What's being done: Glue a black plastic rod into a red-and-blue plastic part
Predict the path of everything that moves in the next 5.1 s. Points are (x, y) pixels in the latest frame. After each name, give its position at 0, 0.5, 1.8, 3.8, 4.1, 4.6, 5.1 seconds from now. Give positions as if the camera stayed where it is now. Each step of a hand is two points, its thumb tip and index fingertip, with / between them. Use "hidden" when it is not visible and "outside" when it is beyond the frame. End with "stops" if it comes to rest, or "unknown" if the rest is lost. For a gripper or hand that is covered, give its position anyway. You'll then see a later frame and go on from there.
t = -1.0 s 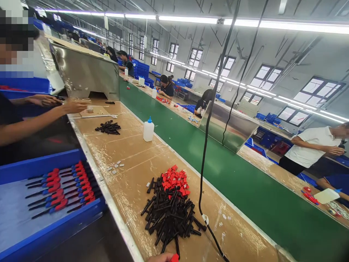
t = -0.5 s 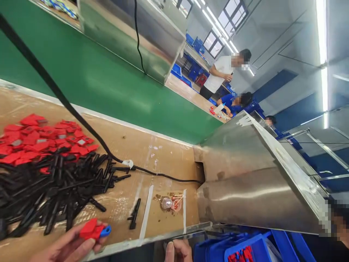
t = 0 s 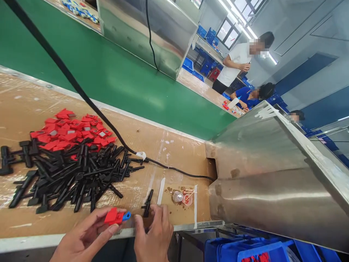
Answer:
red-and-blue plastic part: (117, 217) (128, 216) (134, 208) stops
black plastic rod: (148, 203) (150, 206) (154, 206) hidden (148, 237) stops
left hand: (115, 222)/(115, 213) (124, 222)/(126, 216) (121, 225)/(121, 205) unknown
right hand: (145, 214)/(149, 209) (156, 212)/(149, 216) (155, 215)/(151, 216) (196, 199)/(187, 199) (198, 200)/(189, 200) (193, 200)/(189, 204) (198, 203)/(192, 203)

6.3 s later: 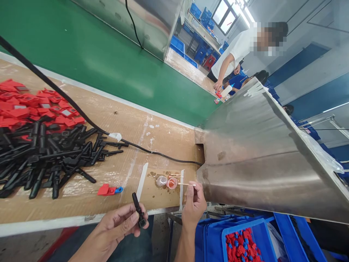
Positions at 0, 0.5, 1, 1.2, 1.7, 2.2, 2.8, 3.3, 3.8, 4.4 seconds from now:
cotton swab: (185, 184) (158, 229) (154, 229) (152, 227) (150, 226) (149, 230) stops
left hand: (140, 211)/(146, 215) (142, 212)/(150, 216) (139, 212)/(145, 218) (139, 213)/(145, 219) (138, 215)/(142, 223) (138, 214)/(146, 220) (141, 213)/(144, 225) stops
right hand: (191, 186)/(186, 186) (163, 229)/(153, 233) (159, 230)/(149, 232) (159, 229)/(148, 229) (156, 228)/(146, 230) (155, 231)/(145, 236) (157, 231)/(149, 234) (154, 231)/(145, 236) stops

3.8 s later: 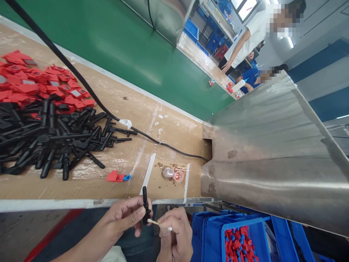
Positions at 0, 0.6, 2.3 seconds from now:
cotton swab: (160, 224) (159, 223) (184, 177)
left hand: (150, 206)/(151, 218) (147, 207)/(150, 216) (145, 205)/(149, 210)
right hand: (166, 225)/(156, 230) (165, 225)/(154, 228) (186, 179)/(181, 177)

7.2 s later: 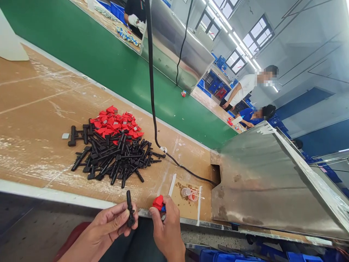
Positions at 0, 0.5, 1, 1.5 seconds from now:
red-and-blue plastic part: (159, 205) (165, 226) (157, 241) (163, 239)
black plastic rod: (130, 209) (138, 215) (141, 217) (144, 217)
left hand: (131, 213)/(135, 211) (142, 215)/(141, 220) (145, 218)/(143, 225) (149, 221)/(145, 227)
right hand: (154, 208)/(153, 206) (157, 238)/(159, 226) (157, 252)/(147, 238) (165, 246)/(149, 229)

